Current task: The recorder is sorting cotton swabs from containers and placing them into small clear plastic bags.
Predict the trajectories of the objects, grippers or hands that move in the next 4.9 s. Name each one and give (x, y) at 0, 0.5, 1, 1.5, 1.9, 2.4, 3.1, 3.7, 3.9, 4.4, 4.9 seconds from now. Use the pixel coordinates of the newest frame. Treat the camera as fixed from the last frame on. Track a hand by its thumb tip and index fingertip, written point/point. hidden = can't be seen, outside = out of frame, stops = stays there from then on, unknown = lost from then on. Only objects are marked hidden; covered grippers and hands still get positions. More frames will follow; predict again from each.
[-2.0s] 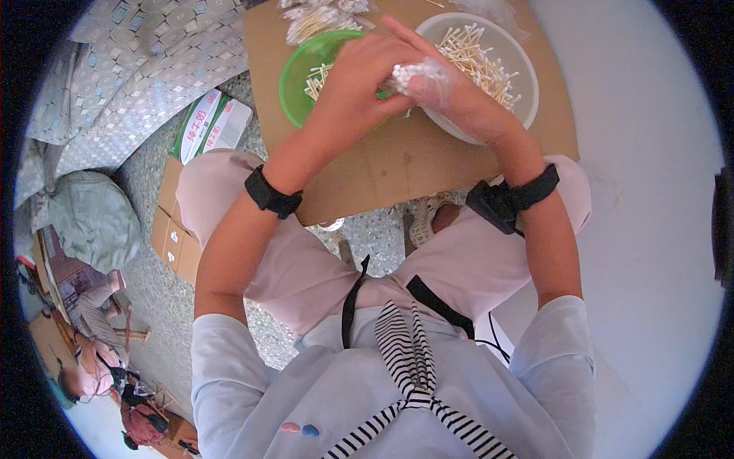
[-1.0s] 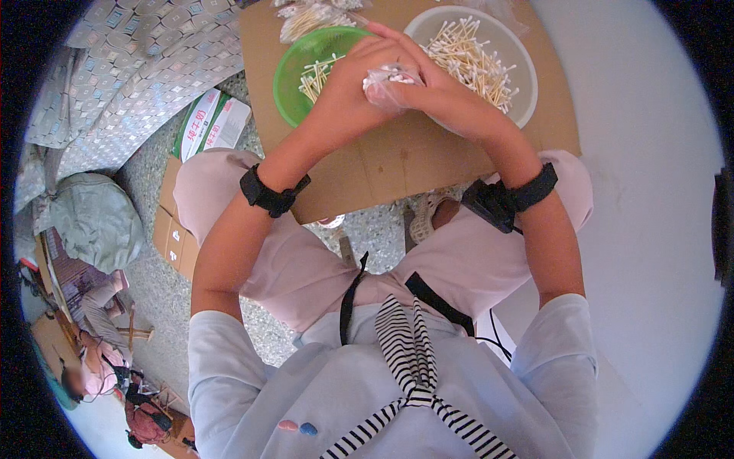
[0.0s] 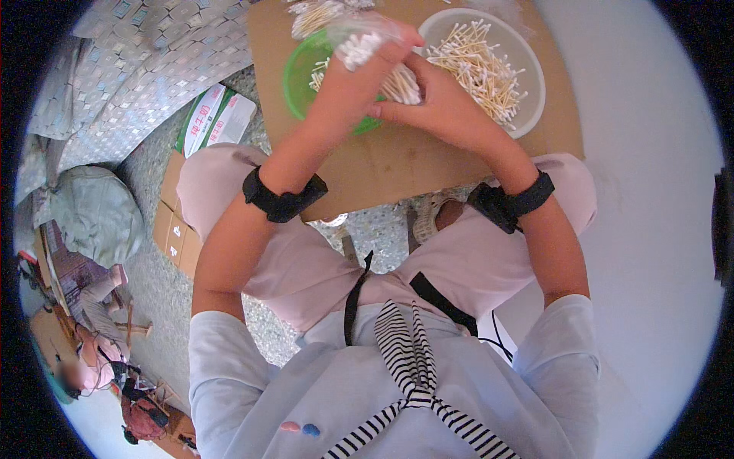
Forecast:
small clear plastic bag of cotton swabs: (378, 64) (383, 79) (369, 81) hidden hidden hidden (418, 139) (420, 139) (424, 133) (424, 145) (414, 98)
left hand: (393, 36)/(399, 36) (407, 34)/(415, 30) (324, 3)/(355, 5) (423, 115)/(420, 133) (433, 117)/(423, 135) (419, 100)/(416, 120) (431, 98)/(427, 119) (432, 90)/(429, 106) (432, 81)/(432, 104) (436, 109)/(429, 126) (406, 35)/(426, 49)
right hand: (370, 109)/(375, 50) (382, 111)/(380, 94) (375, 112)/(378, 100) (439, 18)/outside (444, 15)/outside (428, 51)/(438, 11) (426, 57)/(441, 14) (429, 60)/(451, 15) (428, 56)/(451, 13) unknown

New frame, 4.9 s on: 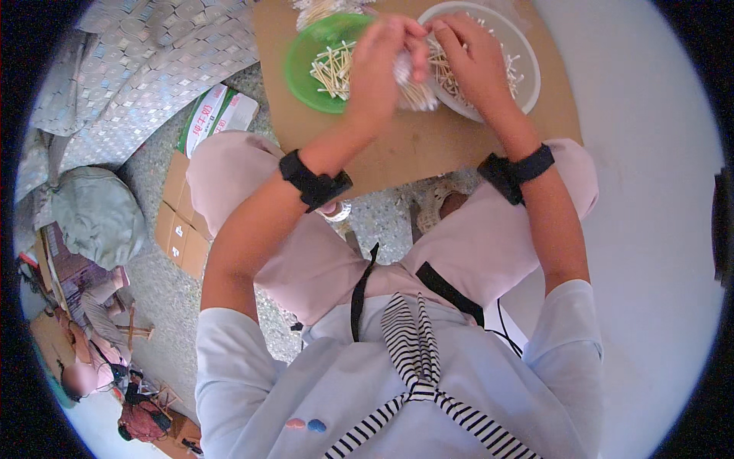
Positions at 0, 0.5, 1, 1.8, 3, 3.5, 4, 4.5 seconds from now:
small clear plastic bag of cotton swabs: (414, 87) (393, 33) (385, 54) (382, 62) stops
single wooden cotton swab: hidden hidden hidden hidden hidden hidden (432, 37) (405, 23)
left hand: (404, 28)/(424, 42) outside (405, 77)/(395, 42) (406, 40)/(397, 4) (352, 23)/(341, 19) (359, 23)/(352, 16) (419, 53)/(417, 39) (387, 16)/(374, 8)
right hand: (428, 31)/(436, 19) (390, 62)/(387, 58) (447, 62)/(452, 44) (454, 18)/(450, 10) (462, 35)/(460, 25) (463, 45)/(466, 37) (436, 27)/(430, 23) (416, 49)/(420, 42)

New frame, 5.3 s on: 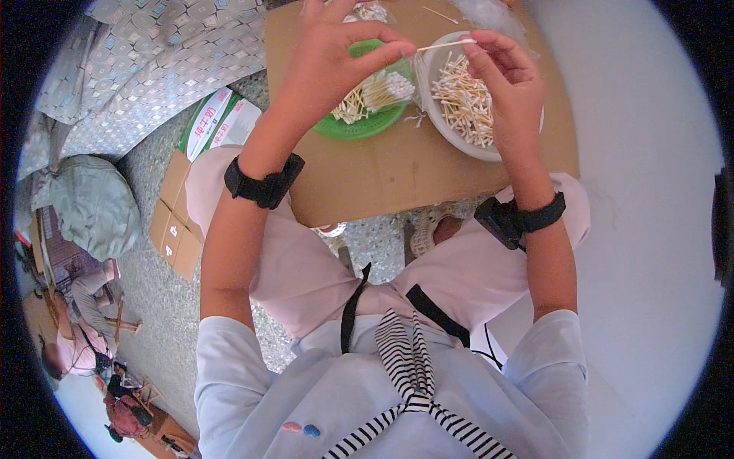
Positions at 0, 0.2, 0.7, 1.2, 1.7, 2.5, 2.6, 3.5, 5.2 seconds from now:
small clear plastic bag of cotton swabs: (388, 88) (388, 88) (388, 88) (401, 84) (403, 82) (410, 56) (417, 57) (410, 61) (403, 69)
bunch of loose cotton swabs: (352, 104) (352, 104) (352, 104) (352, 104) (352, 104) (352, 104) (352, 104) (359, 79) (377, 88)
single wooden cotton swab: (440, 46) (446, 50) (441, 60) (439, 63) (441, 57) hidden hidden hidden hidden
left hand: (405, 53)/(395, 41) (411, 62)/(397, 52) (405, 94)/(402, 63) (402, 76)/(403, 62) (406, 74)/(410, 63) (379, 43)/(377, 31) (362, 67)/(348, 55) (361, 85)/(355, 59) (372, 103)/(373, 82)
right hand: (465, 51)/(465, 38) (465, 52)/(466, 37) (465, 55)/(466, 45) (458, 59)/(458, 49) (464, 54)/(468, 45) (439, 59)/(437, 46) (452, 53)/(447, 38) (451, 48)/(443, 39) (443, 55)/(437, 49)

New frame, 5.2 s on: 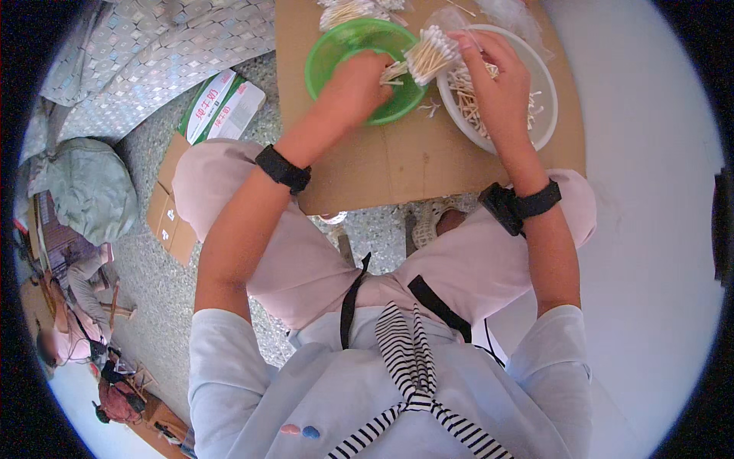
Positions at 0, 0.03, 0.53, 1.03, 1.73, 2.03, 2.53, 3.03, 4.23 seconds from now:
small clear plastic bag of cotton swabs: (431, 54) (432, 53) (461, 39) (467, 35) (467, 35) (468, 34) (463, 24) (443, 34) (452, 37)
bunch of loose cotton swabs: (392, 72) (393, 72) (370, 34) (367, 14) (367, 48) (363, 62) (364, 70) (364, 70) (372, 78)
left hand: (385, 88)/(387, 66) (384, 87)/(387, 65) (382, 49)/(376, 39) (381, 24)/(383, 27) (380, 33)/(380, 35) (374, 28)/(370, 25) (367, 50)/(367, 40) (397, 83)/(399, 50) (375, 71)/(343, 47)
right hand: (463, 45)/(456, 39) (463, 45)/(456, 39) (509, 29)/(492, 21) (519, 28)/(500, 20) (519, 28)/(501, 19) (522, 29)/(502, 20) (510, 25)/(495, 13) (486, 29)/(473, 25) (491, 28)/(476, 17)

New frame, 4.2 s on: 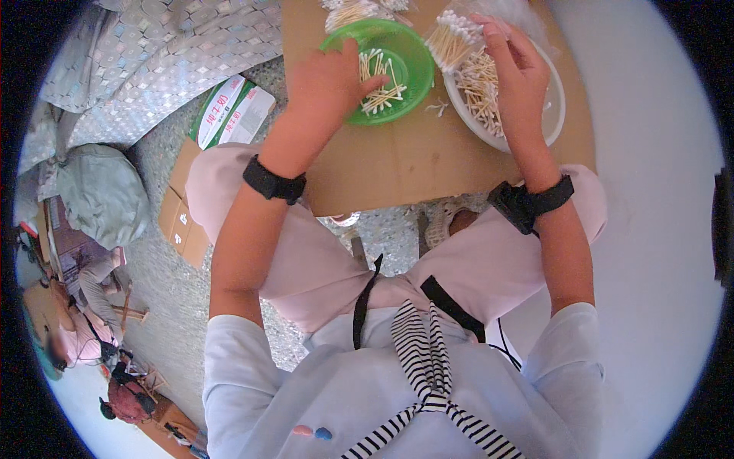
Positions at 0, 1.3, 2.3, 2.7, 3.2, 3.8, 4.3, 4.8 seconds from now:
bunch of loose cotton swabs: (377, 84) (398, 76) (378, 32) (381, 28) (388, 29) (362, 8) (381, 75) (399, 88)
left hand: (380, 77)/(348, 54) (387, 92)/(387, 74) (386, 47)/(378, 50) (387, 44)/(373, 40) (397, 49)/(381, 45) (374, 19)/(380, 35) (394, 96)/(372, 68) (383, 107)/(373, 97)
right hand: (492, 29)/(477, 19) (485, 45)/(475, 36) (499, 37)/(482, 30) (494, 34)/(479, 27) (495, 32)/(479, 25) (488, 30)/(472, 23) (490, 31)/(473, 25) (484, 33)/(468, 28)

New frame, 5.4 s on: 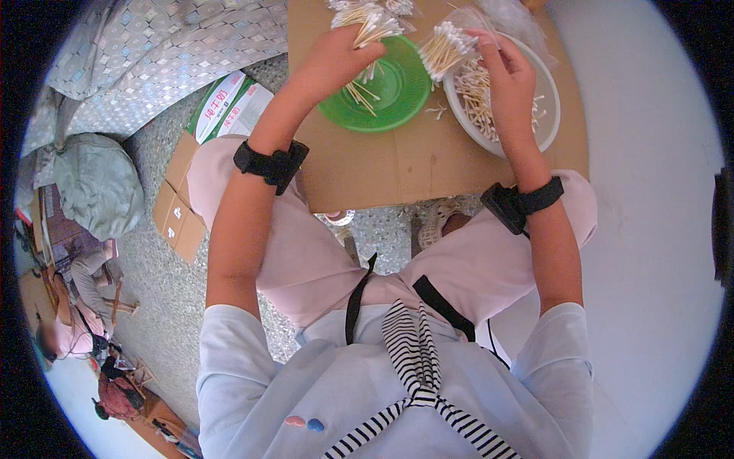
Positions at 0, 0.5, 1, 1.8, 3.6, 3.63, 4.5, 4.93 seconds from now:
small clear plastic bag of cotton swabs: (446, 49) (444, 51) (443, 50) (441, 51) (436, 43) (435, 42) (426, 35) (426, 58)
bunch of loose cotton swabs: (372, 31) (381, 58) (400, 63) (366, 66) (369, 79) (369, 79) (383, 85) (395, 103)
left hand: (383, 47)/(367, 41) (383, 71)/(378, 61) (404, 78)/(390, 66) (370, 37)/(377, 45) (395, 39)/(389, 36) (393, 38)/(388, 35) (380, 87)/(398, 62) (380, 90)/(382, 81)
right hand: (483, 42)/(469, 36) (479, 43)/(465, 37) (477, 41)/(463, 35) (475, 42)/(461, 36) (468, 32)/(454, 28) (468, 32)/(454, 28) (457, 35)/(448, 17) (452, 71)/(449, 50)

